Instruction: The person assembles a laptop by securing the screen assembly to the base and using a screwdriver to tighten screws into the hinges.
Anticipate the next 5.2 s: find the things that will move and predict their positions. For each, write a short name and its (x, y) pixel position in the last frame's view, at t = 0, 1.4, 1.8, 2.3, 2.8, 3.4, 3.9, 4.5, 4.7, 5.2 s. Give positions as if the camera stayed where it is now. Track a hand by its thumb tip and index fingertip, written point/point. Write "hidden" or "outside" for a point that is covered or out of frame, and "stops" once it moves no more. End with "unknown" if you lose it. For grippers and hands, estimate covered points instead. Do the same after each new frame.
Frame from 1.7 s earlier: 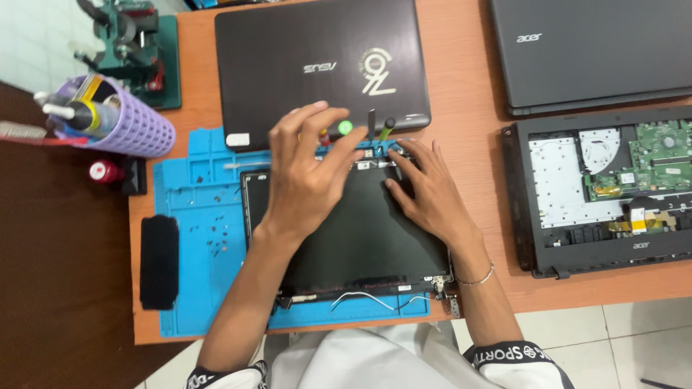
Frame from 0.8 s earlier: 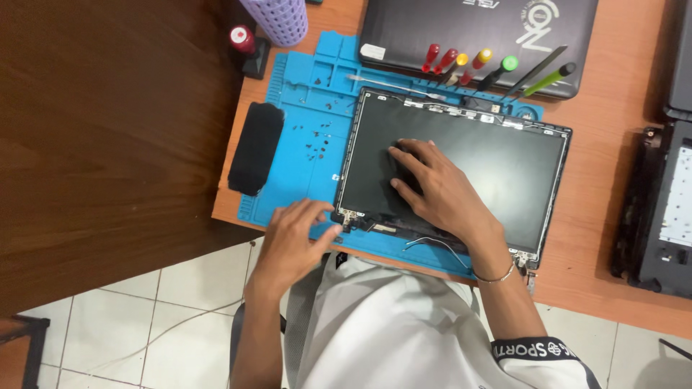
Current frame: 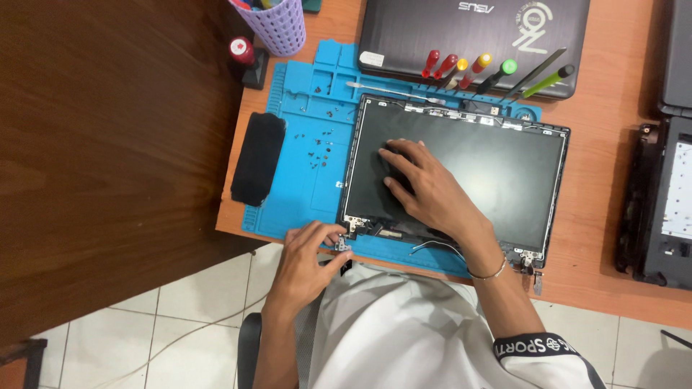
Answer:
metal hinge with long thin bracket: (349, 173) (422, 180) (516, 201) (661, 252) outside outside outside (691, 235) stops
left hand: (350, 256)/(341, 235) (371, 240)/(375, 227) (455, 234)/(457, 222) (626, 247)/(626, 235) outside/(683, 241) outside outside outside (686, 222)/(668, 220) (516, 197)/(506, 198)
right hand: (388, 182)/(382, 151) (491, 149)/(499, 114) (640, 211)/(670, 178) outside outside outside outside outside outside (639, 244)/(654, 220)

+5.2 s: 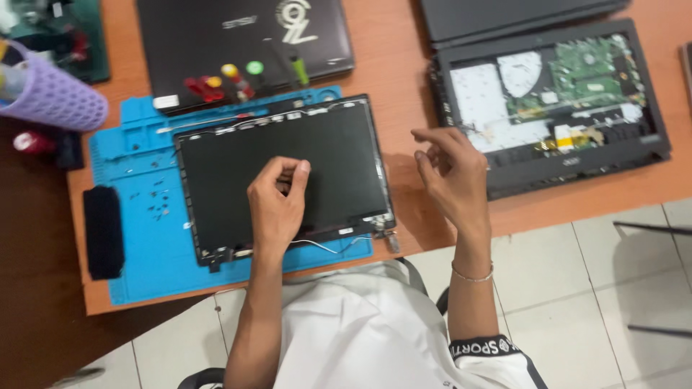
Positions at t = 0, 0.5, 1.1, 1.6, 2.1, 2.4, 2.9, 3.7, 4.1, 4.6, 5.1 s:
black display cable with connector: (229, 255) (229, 255) (229, 255) (232, 253) (227, 249) (227, 248) (227, 246) (230, 242) (231, 242) (226, 248) (227, 236)
left hand: (306, 161)/(305, 166) (195, 210)/(197, 207) (194, 256)/(193, 244) (217, 272)/(207, 257) (213, 263)/(209, 257) (212, 256)/(209, 253) (215, 255)/(211, 251) (215, 252)/(211, 249) (216, 252)/(211, 249) (210, 262)/(207, 256) (196, 263)/(198, 257)
right hand: (422, 157)/(417, 134) (345, 170)/(342, 144) (236, 228)/(224, 203) (232, 261)/(229, 252) (241, 259)/(230, 244) (238, 255)/(233, 245) (233, 255)/(230, 246) (234, 251)/(230, 246) (234, 251)/(231, 246) (228, 260)/(224, 249) (220, 254)/(221, 246)

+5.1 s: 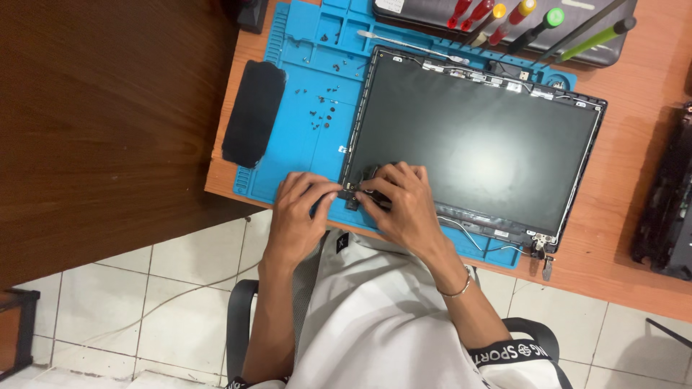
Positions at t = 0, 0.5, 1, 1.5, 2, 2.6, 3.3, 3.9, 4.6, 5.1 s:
black display cable with connector: (369, 179) (368, 175) (361, 174) (362, 175) (366, 172) (365, 173) (372, 173) (379, 166) (382, 162) (382, 157)
left hand: (333, 194)/(337, 188) (337, 195)/(338, 188) (338, 194)/(338, 186) (337, 194)/(337, 187) (338, 194)/(337, 186) (337, 195)/(333, 188) (340, 195)/(335, 187) (351, 179)/(344, 168) (349, 157)/(354, 152) (363, 144)/(360, 145)
right hand: (360, 197)/(365, 189) (357, 191)/(363, 186) (356, 194)/(362, 185) (359, 193)/(365, 188) (357, 191)/(365, 185) (360, 194)/(365, 189) (359, 197)/(364, 190) (367, 192)/(377, 188) (371, 182)/(381, 179) (375, 171)/(391, 171)

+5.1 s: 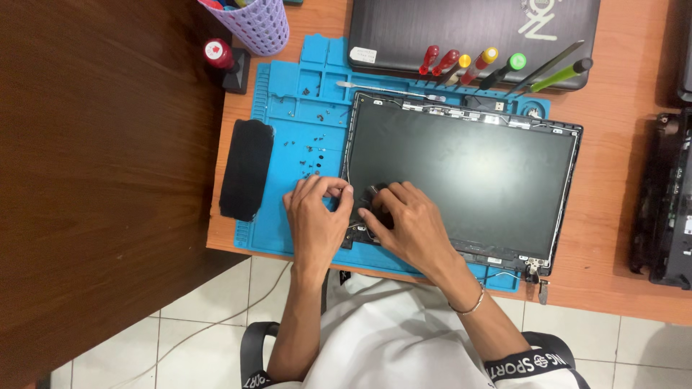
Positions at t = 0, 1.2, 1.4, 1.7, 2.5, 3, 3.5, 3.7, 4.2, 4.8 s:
thin white antenna wire: (348, 157) (342, 158) (343, 159) (343, 160) (348, 160) (348, 150) (350, 140) (351, 137) (348, 132) (350, 128)
black display cable with connector: (370, 198) (360, 208) (360, 209) (361, 210) (367, 209) (365, 207) (364, 201) stops
left hand: (350, 187)/(347, 188) (336, 217)/(330, 207) (333, 219)/(329, 209) (332, 219)/(327, 207) (355, 182)/(353, 195) (349, 156)/(345, 156) (351, 147)/(347, 149) (352, 143)/(348, 145) (345, 137)/(344, 139) (347, 128)/(345, 132)
right hand: (365, 213)/(380, 211) (365, 200)/(376, 192) (365, 200)/(376, 193) (367, 201)/(378, 192) (370, 200)/(380, 191) (371, 198)/(380, 186) (369, 194)/(379, 157) (365, 196)/(376, 146) stops

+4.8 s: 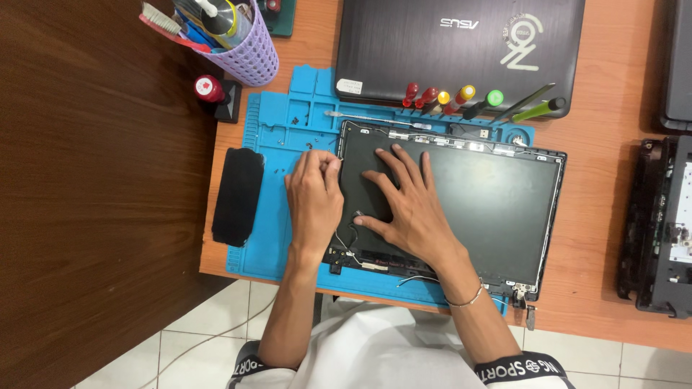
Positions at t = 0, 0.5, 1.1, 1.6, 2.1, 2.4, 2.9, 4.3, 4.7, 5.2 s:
thin white antenna wire: (339, 160) (341, 155) (343, 151) (340, 152) (349, 143) (350, 142) (367, 130) (379, 133) (383, 138) (392, 141)
left hand: (336, 160)/(335, 164) (340, 156)/(337, 160) (339, 145)/(338, 150) (337, 133)/(334, 136) (350, 123)/(349, 122) (346, 130)/(346, 129) (366, 120)/(360, 121) (375, 128)/(371, 130) (379, 136)/(376, 136) (390, 139)/(384, 138)
right hand: (354, 226)/(365, 175) (355, 226)/(365, 175) (356, 225)/(366, 176) (356, 226)/(367, 177) (357, 225)/(370, 176) (358, 227)/(371, 175) (368, 210)/(379, 171) (380, 199)/(388, 168) (387, 193)/(398, 164) (407, 187)/(418, 162)

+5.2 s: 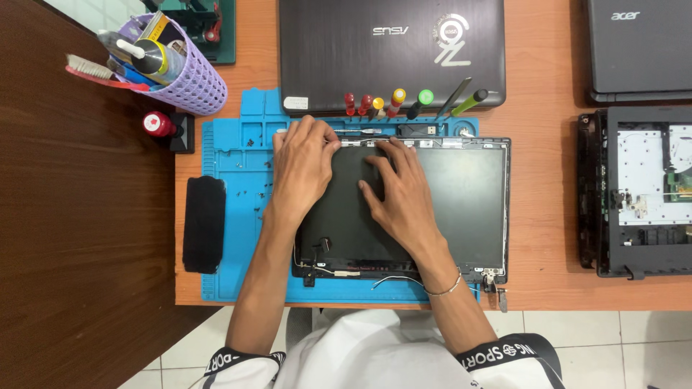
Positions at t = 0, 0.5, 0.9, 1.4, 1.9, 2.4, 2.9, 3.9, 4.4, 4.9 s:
thin white antenna wire: (341, 144) (342, 153) (353, 145) (357, 137) (359, 137) (363, 136) (367, 138) (290, 186) (326, 190) (378, 192)
black display cable with connector: (319, 247) (319, 247) (319, 247) (319, 247) (319, 247) (319, 247) (319, 247) (314, 248) (343, 244) (373, 248)
left hand: (338, 142)/(333, 142) (339, 153)/(335, 154) (351, 154)/(346, 149) (350, 143)/(352, 142) (351, 144)/(351, 144) (357, 136)/(356, 135) (362, 141)/(359, 142) (286, 198)/(287, 188) (324, 199)/(325, 195) (364, 205)/(363, 202)
right hand: (363, 185)/(369, 159) (363, 186)/(372, 156) (365, 187)/(373, 155) (365, 186)/(375, 153) (367, 185)/(376, 154) (368, 186)/(375, 154) (370, 184)/(378, 154) (325, 263)/(316, 249) (363, 242)/(364, 234) (382, 253)/(384, 241)

